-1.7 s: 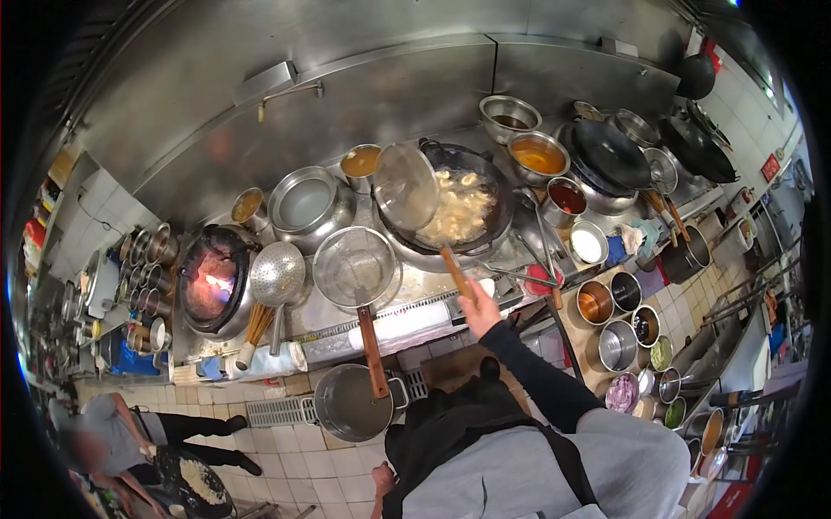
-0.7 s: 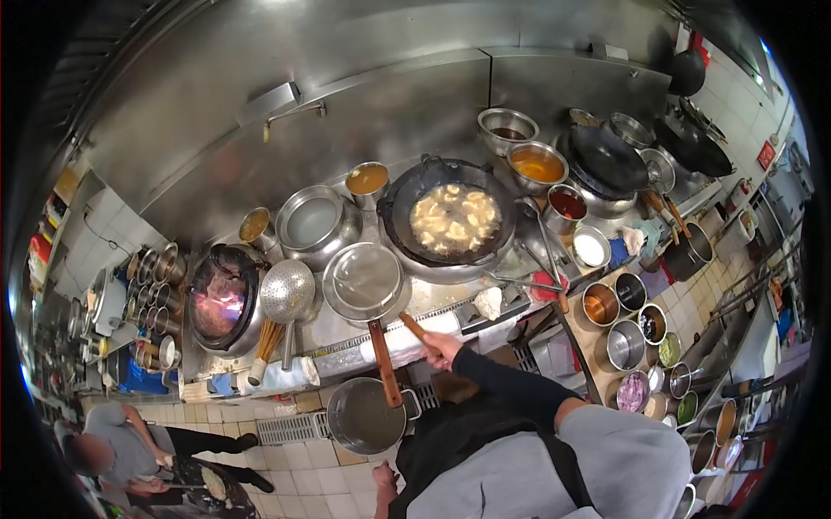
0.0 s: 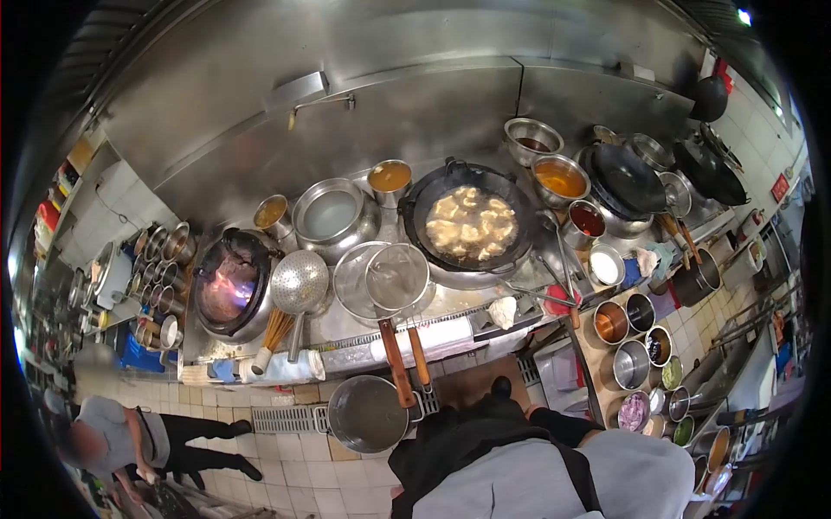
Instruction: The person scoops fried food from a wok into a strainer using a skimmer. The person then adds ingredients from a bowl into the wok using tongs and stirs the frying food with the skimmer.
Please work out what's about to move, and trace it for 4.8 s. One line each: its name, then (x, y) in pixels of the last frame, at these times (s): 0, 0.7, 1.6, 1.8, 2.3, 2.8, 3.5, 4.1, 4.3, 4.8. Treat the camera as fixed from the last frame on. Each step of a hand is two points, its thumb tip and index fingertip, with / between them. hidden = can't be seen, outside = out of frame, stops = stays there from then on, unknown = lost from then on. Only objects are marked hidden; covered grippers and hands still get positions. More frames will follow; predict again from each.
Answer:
left hand: (406, 478)/(402, 480) (394, 379)/(398, 380) (422, 468)/(418, 472) (426, 465)/(423, 469) (444, 449)/(440, 453) (452, 439)/(448, 442) (450, 457)/(446, 460) (456, 469)/(453, 471) (461, 455)/(457, 456) (470, 425)/(467, 424)
right hand: (525, 418)/(527, 416) (423, 377)/(421, 369) (534, 417)/(536, 418) (540, 418)/(542, 420) (581, 437)/(578, 437) (580, 425)/(578, 427) (564, 420)/(564, 422) (578, 416)/(578, 416) (581, 400)/(579, 396) (577, 382)/(572, 378)

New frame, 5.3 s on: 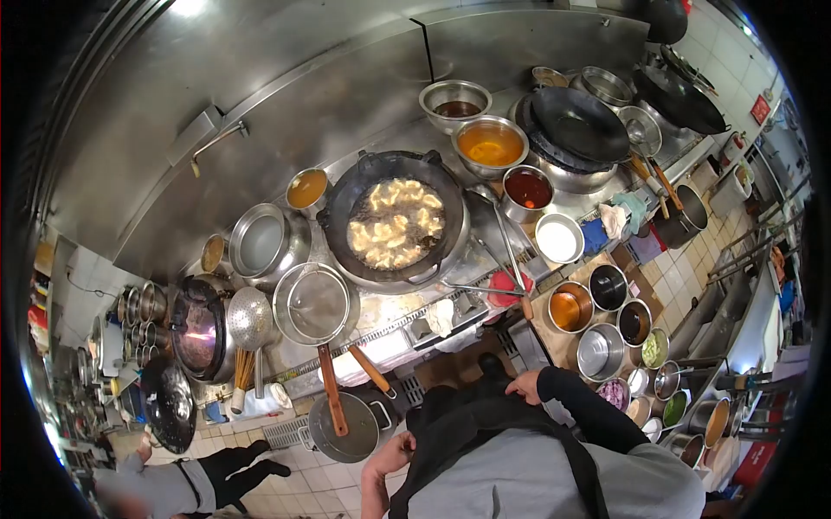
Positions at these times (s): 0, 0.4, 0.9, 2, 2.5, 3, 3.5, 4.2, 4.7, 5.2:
left hand: (413, 453)/(413, 448) (406, 442)/(405, 446) (407, 451)/(410, 451) (406, 450)/(406, 459) (403, 453)/(401, 458) (400, 447)/(402, 455) (408, 456)/(401, 465) stops
right hand: (526, 399)/(504, 392) (523, 398)/(504, 390) (526, 398)/(530, 395) (503, 368)/(509, 367) stops

